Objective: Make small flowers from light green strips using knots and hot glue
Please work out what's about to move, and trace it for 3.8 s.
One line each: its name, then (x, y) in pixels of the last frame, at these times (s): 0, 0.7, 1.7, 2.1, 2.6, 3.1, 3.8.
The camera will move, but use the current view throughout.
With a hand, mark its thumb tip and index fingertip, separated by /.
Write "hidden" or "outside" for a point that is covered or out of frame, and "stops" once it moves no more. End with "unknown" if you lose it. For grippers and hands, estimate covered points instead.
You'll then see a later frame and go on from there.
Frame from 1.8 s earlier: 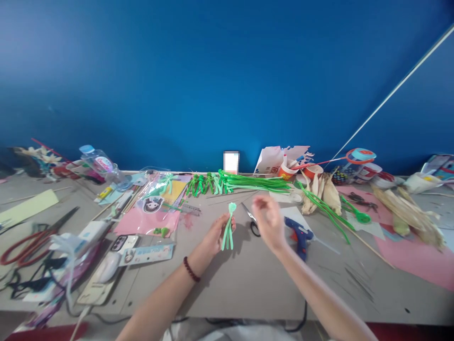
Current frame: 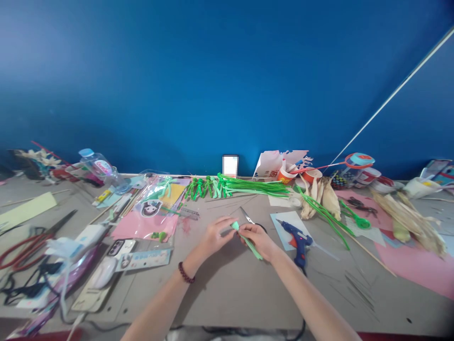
left hand: (234, 230)/(238, 220) (234, 231)/(239, 223) (234, 234)/(237, 234) (234, 231)/(238, 229) (233, 228)/(234, 219) stops

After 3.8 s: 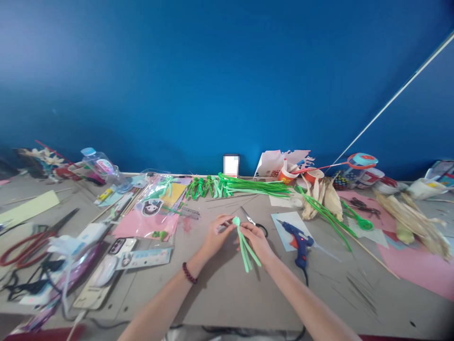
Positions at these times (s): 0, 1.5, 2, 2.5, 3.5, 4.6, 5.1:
light green knotted strip flower: (239, 231) (234, 230) (235, 230) (236, 225) (231, 229) (218, 218) (219, 218)
right hand: (240, 227)/(238, 228) (305, 256)/(306, 247) (254, 242)/(252, 239) (232, 231)/(234, 241) (233, 249)/(234, 266) (250, 204)/(244, 200) (254, 199)/(248, 197)

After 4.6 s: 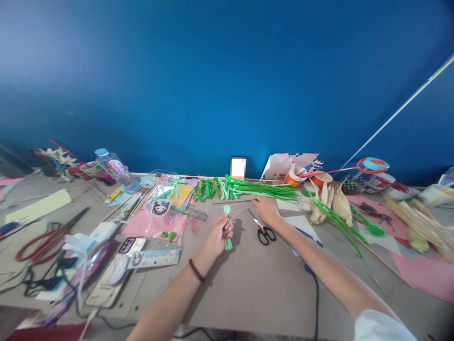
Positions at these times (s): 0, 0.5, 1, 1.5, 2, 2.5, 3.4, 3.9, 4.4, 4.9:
light green knotted strip flower: (227, 220) (228, 220) (228, 219) (227, 219) (230, 220) (233, 224) (237, 221) (238, 221) (236, 223) (232, 223)
thin metal wire: hidden hidden hidden (250, 197) (240, 214) (242, 215) stops
left hand: (230, 215)/(231, 221) (231, 216)/(232, 220) (230, 215)/(232, 219) (230, 214)/(232, 219) (238, 219)/(236, 222) (244, 225)/(239, 229) (241, 222)/(242, 216) (240, 221)/(239, 221) (238, 221)/(236, 219) (235, 219)/(233, 222)
right hand: (258, 207)/(251, 202) (262, 201)/(256, 199) (256, 197)/(254, 200) (257, 193)/(255, 195) (240, 211)/(243, 214) (243, 213)/(242, 212) (247, 217)/(249, 219) (246, 217)/(248, 220) (245, 218)/(247, 222) (250, 215)/(248, 215)

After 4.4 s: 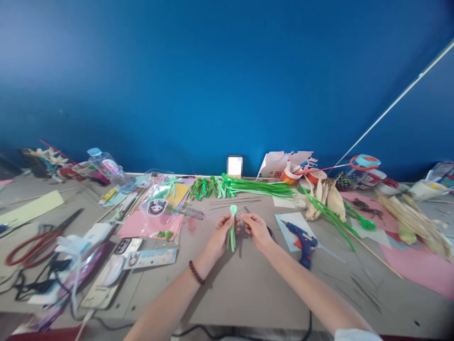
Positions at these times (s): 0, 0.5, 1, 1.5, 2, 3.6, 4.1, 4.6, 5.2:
light green knotted strip flower: (233, 221) (228, 222) (229, 222) (229, 222) (229, 222) (239, 246) stops
clear plastic ruler: (191, 213) (191, 213) (191, 213) (191, 213) (191, 213) (191, 213) (193, 215) (194, 213) (235, 214)
thin metal wire: (238, 219) (239, 216) (236, 219) (237, 218) (238, 219) (235, 215) (235, 215) (235, 215) (244, 211)
left hand: (234, 219)/(233, 218) (232, 217)/(229, 221) (233, 219)/(229, 222) (232, 218)/(230, 222) (233, 218)/(230, 223) (219, 225)/(219, 223) (191, 222)/(197, 213) (194, 220)/(199, 215) (240, 220)/(248, 215)
right hand: (241, 216)/(243, 220) (246, 213)/(245, 213) (239, 217)/(240, 222) (241, 217)/(241, 218) (240, 218)/(241, 221) (252, 206)/(246, 195) (255, 167)/(242, 155) (251, 165)/(246, 154) (244, 210)/(245, 215)

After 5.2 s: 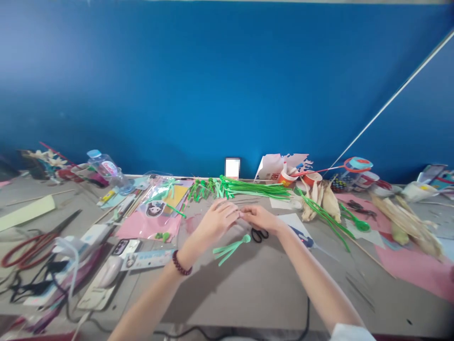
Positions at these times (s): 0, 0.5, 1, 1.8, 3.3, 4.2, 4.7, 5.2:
clear plastic ruler: (231, 214) (239, 233) (242, 244) (241, 246) (240, 247) (242, 249) stops
left hand: (236, 221)/(244, 216) (219, 206)/(204, 192) (232, 220)/(226, 204) (235, 223)/(230, 205) stops
right hand: (240, 211)/(241, 216) (244, 228)/(242, 234) (241, 208)/(241, 210) (237, 216)/(234, 213) (236, 216)/(236, 217) stops

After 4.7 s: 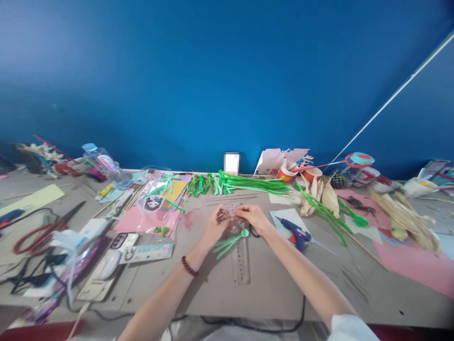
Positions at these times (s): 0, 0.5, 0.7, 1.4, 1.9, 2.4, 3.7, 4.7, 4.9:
light green knotted strip flower: (233, 241) (233, 241) (233, 241) (233, 241) (233, 241) (233, 241) (233, 241) (230, 214) (227, 216)
clear plastic ruler: (240, 245) (241, 246) (241, 246) (232, 240) (229, 242) (228, 241) (198, 219) stops
left hand: (234, 219)/(228, 203) (235, 219)/(228, 203) (235, 219)/(228, 203) (240, 222)/(237, 226) (238, 221)/(232, 227) (238, 220)/(232, 226) (204, 211)/(203, 202) (232, 215)/(232, 219) (231, 215)/(232, 216)
right hand: (234, 212)/(234, 212) (233, 212)/(234, 212) (233, 212)/(234, 213) (235, 209)/(236, 211) (235, 210)/(235, 211) (234, 214)/(233, 210) (238, 209)/(239, 205) (239, 212)/(233, 204) (236, 215)/(231, 203)

